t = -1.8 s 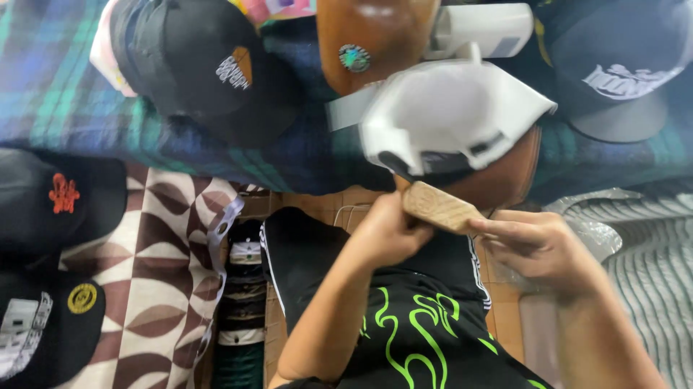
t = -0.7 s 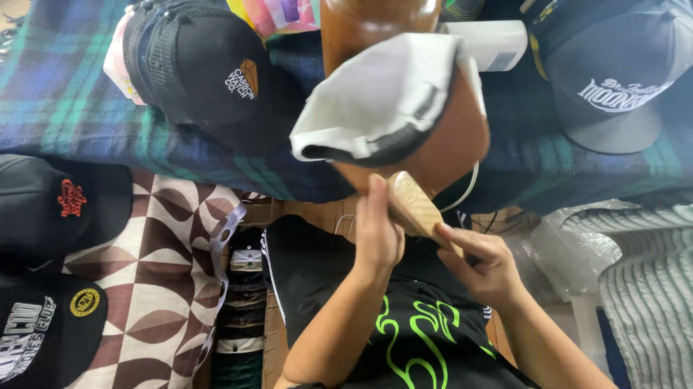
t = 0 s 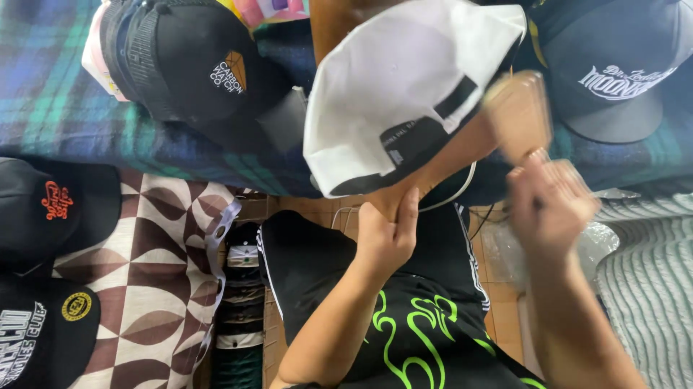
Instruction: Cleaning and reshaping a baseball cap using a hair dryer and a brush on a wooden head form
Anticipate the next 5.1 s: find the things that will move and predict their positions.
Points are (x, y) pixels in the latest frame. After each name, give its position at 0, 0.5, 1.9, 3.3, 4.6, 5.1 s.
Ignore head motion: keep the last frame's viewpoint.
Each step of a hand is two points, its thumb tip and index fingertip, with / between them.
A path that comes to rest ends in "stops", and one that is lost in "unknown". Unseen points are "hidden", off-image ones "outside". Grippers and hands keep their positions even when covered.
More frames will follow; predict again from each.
white baseball cap with brown brim: (406, 108) (411, 108) (363, 105) (348, 95) (369, 94) (362, 96)
wooden brush: (522, 128) (507, 159) (521, 97) stops
white handheld steamer (dryer): (485, 31) (485, 31) (485, 31) (462, 191) (492, 185) (494, 182)
left hand: (411, 194)/(420, 185) (406, 191)/(411, 171) (371, 175)/(383, 189) (364, 172)/(370, 171) (377, 180)/(387, 175) (376, 183)/(387, 182)
right hand: (524, 166)/(525, 184) (507, 203)/(509, 191) (538, 115)/(539, 86) (460, 208)/(447, 216) (481, 204)/(474, 205) (487, 206)/(482, 205)

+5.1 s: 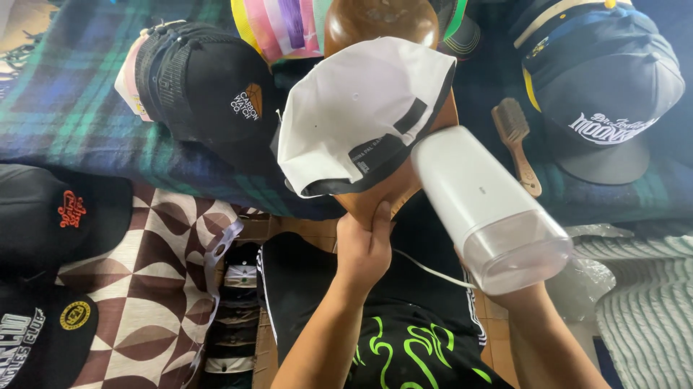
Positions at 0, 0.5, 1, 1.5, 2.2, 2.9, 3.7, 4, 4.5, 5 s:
white baseball cap with brown brim: (370, 126) (384, 136) (378, 133) (394, 128) (422, 139) (446, 136) (388, 132) (393, 134) (404, 136) (396, 147)
white handheld steamer (dryer): (489, 211) (515, 194) (484, 220) (473, 230) (485, 244) (491, 241) (490, 223) (515, 198) (529, 190) (575, 154)
left hand: (379, 207)/(389, 207) (390, 213)/(397, 212) (384, 207)/(393, 204) (392, 233)/(402, 209) (401, 243)/(398, 238) (403, 244)/(397, 246) (393, 227)/(391, 221) (394, 232)/(396, 208) (403, 234)/(403, 200) (383, 225)/(387, 214)
right hand: (484, 235)/(479, 234) (487, 222)/(485, 220) (481, 235)/(481, 230) (480, 247)/(483, 240) (491, 245)/(498, 237) (485, 246)/(495, 236) (490, 239)/(506, 227) (496, 230)/(513, 218) (496, 226)/(519, 210) (527, 198)/(518, 186)

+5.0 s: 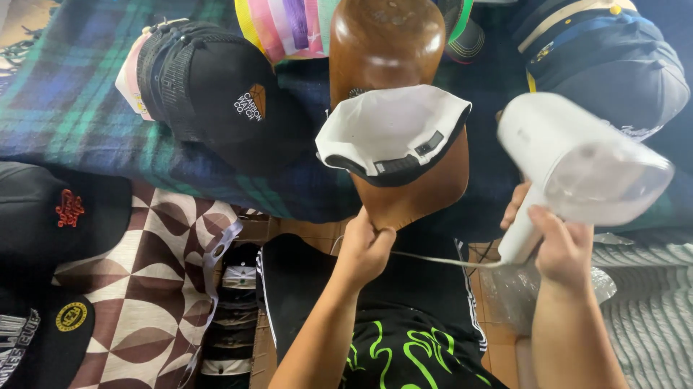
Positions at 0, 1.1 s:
white baseball cap with brown brim: (398, 151) (371, 145)
white handheld steamer (dryer): (579, 162) (480, 88)
left hand: (385, 229)/(388, 219) (354, 224)/(356, 202)
right hand: (529, 205)/(521, 193) (454, 183)/(457, 150)

